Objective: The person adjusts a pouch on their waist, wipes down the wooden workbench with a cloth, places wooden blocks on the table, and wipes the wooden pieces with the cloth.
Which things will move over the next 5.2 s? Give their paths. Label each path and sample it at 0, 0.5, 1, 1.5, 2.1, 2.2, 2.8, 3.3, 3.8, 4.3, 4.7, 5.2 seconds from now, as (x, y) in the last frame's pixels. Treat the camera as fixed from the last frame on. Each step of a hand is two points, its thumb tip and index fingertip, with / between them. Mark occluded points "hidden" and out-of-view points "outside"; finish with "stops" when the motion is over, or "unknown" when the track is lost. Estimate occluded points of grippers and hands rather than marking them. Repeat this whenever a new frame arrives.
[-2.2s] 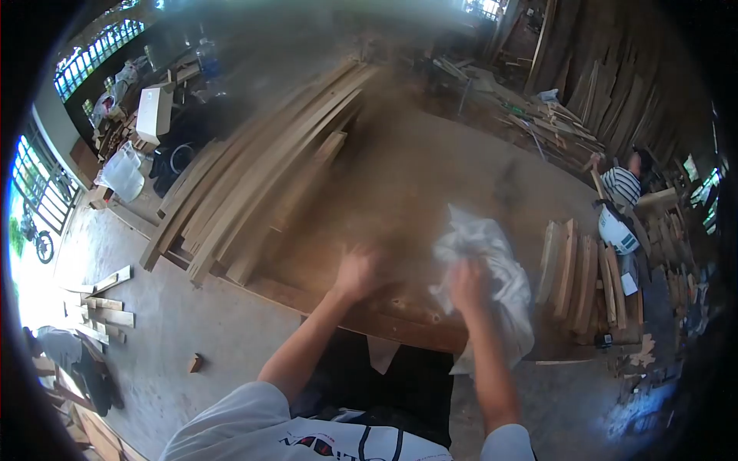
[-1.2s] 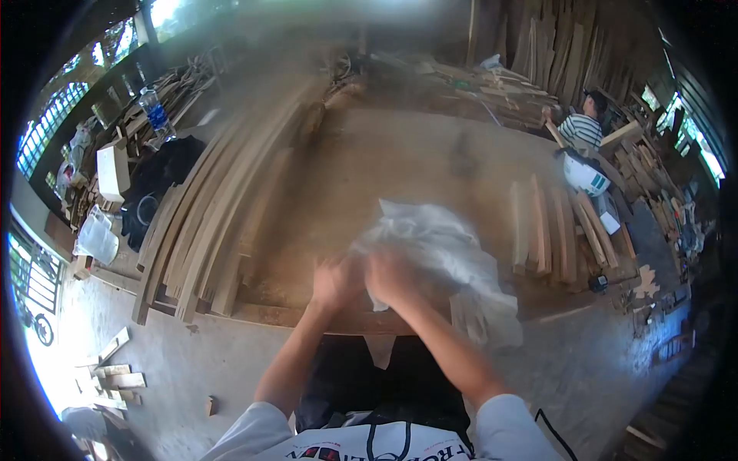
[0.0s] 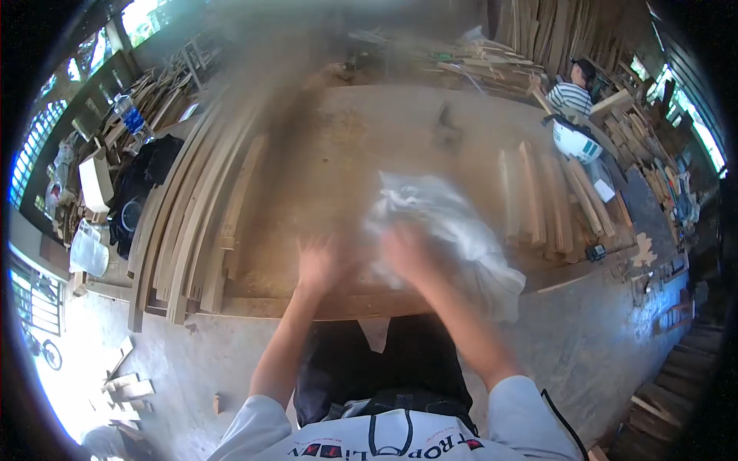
white cloth: (450, 230) (445, 228) (432, 249) (441, 248) (457, 246) (467, 247) (470, 248) (470, 250) (446, 256) (457, 242) (435, 245) (443, 252)
short brown wooden slat: (363, 254) (364, 245) hidden hidden (362, 244) (363, 242) (366, 246) (356, 243) (346, 240) (351, 237) (333, 239) (342, 247)
left hand: (358, 259)/(339, 242) (351, 254)/(335, 235) (329, 223)/(306, 216) (351, 240)/(350, 221) (360, 251)/(350, 228) (348, 250)/(338, 228) (341, 240)/(326, 242) (338, 229)/(323, 237) (335, 229)/(318, 243) (331, 223)/(321, 236) (335, 228)/(321, 241) (340, 227)/(322, 236)
right hand: (384, 240)/(392, 237) (399, 237)/(404, 236) (388, 268)/(389, 269) (367, 252)/(372, 234) (399, 251)/(406, 230) (420, 249)/(428, 231) (426, 252)/(423, 237) (432, 242)/(434, 234) (389, 249)/(386, 231) (395, 227)/(394, 211) (358, 235)/(357, 228) (372, 233)/(371, 227)

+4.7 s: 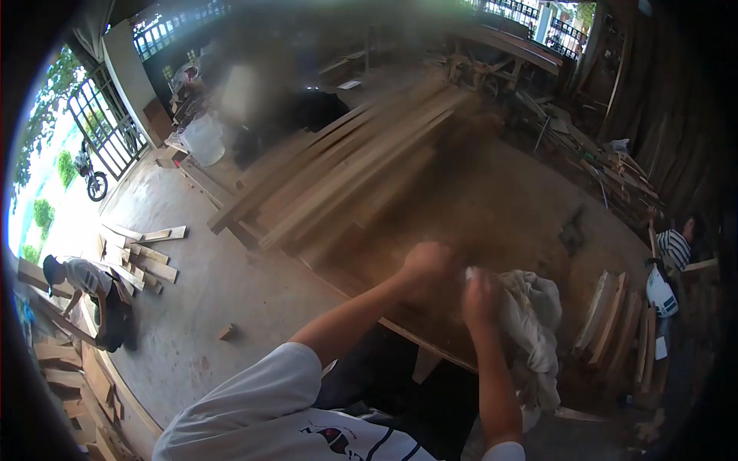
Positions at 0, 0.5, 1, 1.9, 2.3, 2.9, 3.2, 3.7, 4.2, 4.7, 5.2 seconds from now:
white cloth: (528, 323) (529, 332) (530, 326) (540, 334) (511, 314) (542, 342) (542, 348) (543, 350) (542, 355) (551, 371) (546, 368)
short brown wooden slat: (457, 272) (463, 290) (469, 280) (463, 276) (431, 255) (462, 274) (506, 282) (517, 285) (495, 267) (451, 229) (401, 251)
left hand: (465, 265)/(445, 268) (464, 265)/(442, 264) (455, 259)/(446, 259) (455, 259)/(445, 264) (455, 262)/(446, 266) (454, 255)/(443, 261) (461, 253)/(447, 256) (466, 264)/(453, 264) (452, 281)/(449, 263) (419, 248)/(416, 225) (395, 251)/(391, 234)
right hand: (476, 280)/(478, 274) (486, 285)/(488, 280) (470, 282)/(474, 276) (503, 294)/(506, 295) (466, 279)/(470, 276) (523, 319)/(525, 319) (532, 336)/(532, 335) (501, 308)/(505, 301) (507, 311)/(509, 306) (606, 354)/(619, 359) (593, 360)/(601, 361)

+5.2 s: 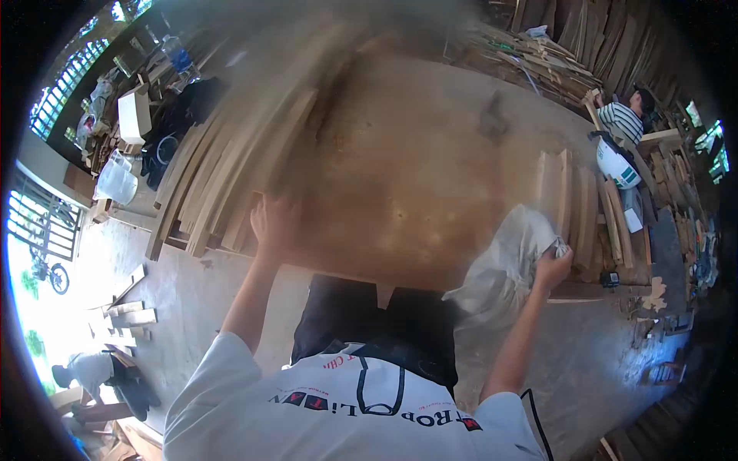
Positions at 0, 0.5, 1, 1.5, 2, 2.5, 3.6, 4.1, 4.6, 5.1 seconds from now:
white cloth: (507, 265) (512, 263) (502, 276) (471, 283) (500, 261) (458, 254) (494, 243) (497, 254) (498, 246) (498, 247)
short reddish wooden slat: (564, 194) (565, 198) (550, 200) (407, 222) (414, 207) (417, 211) (397, 191) (404, 195) (404, 197) (407, 192)
left hand: (298, 204)/(289, 189) (288, 184)/(276, 156) (325, 235)/(317, 211) (382, 244)/(383, 204) (381, 228)/(377, 192) (381, 210)/(377, 187) (387, 216)/(373, 188) (389, 216)/(370, 191) (386, 217)/(371, 192) (391, 214)/(371, 195)
right hand: (555, 247)/(566, 245) (560, 245)/(567, 248) (549, 276)/(553, 275) (481, 240)/(481, 240) (556, 224)/(550, 213) (377, 206)/(381, 198) (436, 182)/(439, 182) (453, 173)/(456, 175) (450, 177)/(456, 174) (463, 172)/(466, 175)

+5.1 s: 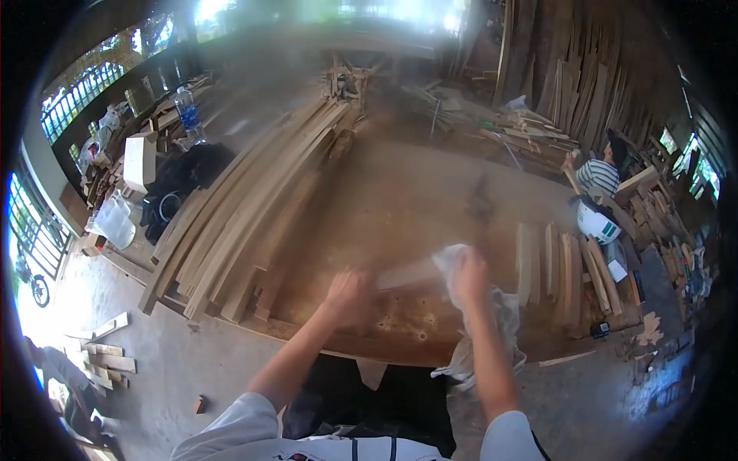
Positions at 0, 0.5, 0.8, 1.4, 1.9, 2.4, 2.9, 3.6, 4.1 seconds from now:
white cloth: (490, 320) (485, 312) (478, 316) (486, 316) (481, 307) (486, 302) (496, 325) (476, 302) (472, 304)
short reddish wooden slat: (404, 275) (393, 263) (380, 265) (400, 266) (395, 255) (397, 265) (394, 267) (389, 270) hidden
left hand: (389, 296)/(370, 279) (390, 283)/(374, 268) (374, 286)/(363, 272) (386, 285)/(369, 269) (388, 276)/(378, 246) (380, 292)/(371, 259) (389, 288)/(382, 262) (393, 292)/(380, 252) (372, 344)/(306, 179)
right hand: (456, 255)/(458, 257) (433, 245)/(435, 250) (423, 253)/(426, 257) (457, 248)/(459, 252) (437, 252)/(439, 251) (451, 243)/(452, 245) (442, 252)/(446, 257) (418, 263)/(421, 262) (417, 264)/(419, 263)

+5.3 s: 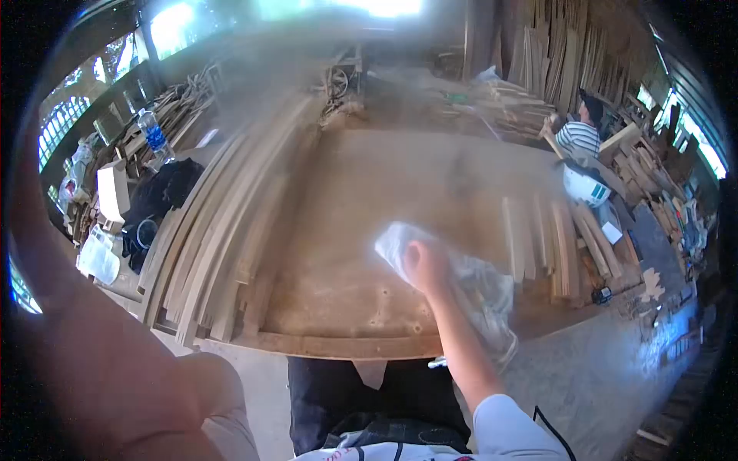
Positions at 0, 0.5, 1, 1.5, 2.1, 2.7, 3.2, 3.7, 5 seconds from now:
white cloth: (473, 288) (475, 287) (474, 286) (475, 286) (474, 288) (490, 287) (466, 282) (416, 260) (477, 305)
short reddish wooden slat: (357, 263) (357, 263) (357, 263) (357, 263) (398, 264) (403, 264) (391, 257) hidden (396, 299)
left hand: (206, 384)/(45, 140) (164, 154)/outside (132, 229)/(140, 17) (212, 459)/(98, 298) (186, 414)/(131, 239) (388, 278)/(374, 251) (381, 284)/(373, 255) (384, 269)/(381, 261) (381, 255)/(353, 232)
right hand: (411, 247)/(414, 247) (415, 246)/(417, 246) (415, 245)/(417, 246) (415, 245)/(417, 246) (414, 244)/(416, 244) (446, 245)/(450, 239) (410, 256)/(410, 244) (410, 256)/(408, 248) (416, 288)/(418, 286)

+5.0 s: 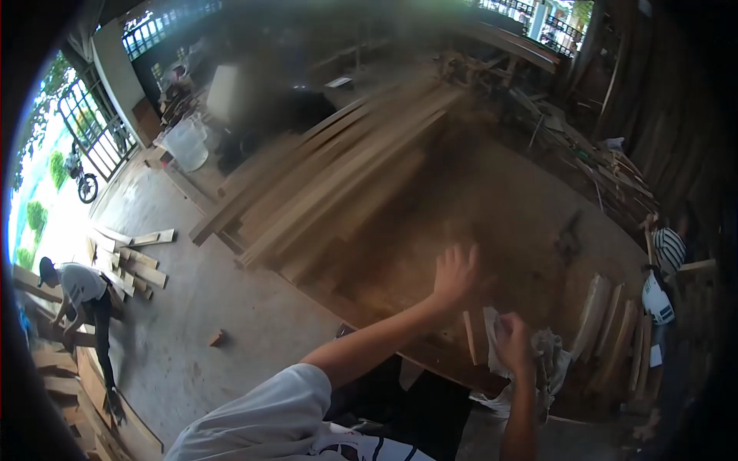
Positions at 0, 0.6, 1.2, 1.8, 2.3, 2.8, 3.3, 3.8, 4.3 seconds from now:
short reddish wooden slat: (475, 323) (494, 299) (474, 309) (483, 309) (491, 307) (490, 306) (471, 303) (478, 284) (468, 284)
left hand: (487, 277)/(472, 243) (482, 309)/(501, 269) (478, 312)/(492, 268) (481, 323)/(503, 275) (483, 322)/(506, 274) (490, 322)/(505, 275) (471, 321)/(480, 300) (469, 299)/(465, 286) (475, 301)/(466, 283)
right hand: (499, 323)/(501, 321) (528, 297)/(529, 297) (496, 288)/(500, 286) (514, 301)/(521, 289) (521, 299)/(524, 298) (512, 294)/(517, 294) (510, 306)/(509, 303) (508, 283)/(509, 277) (522, 294)/(521, 281)

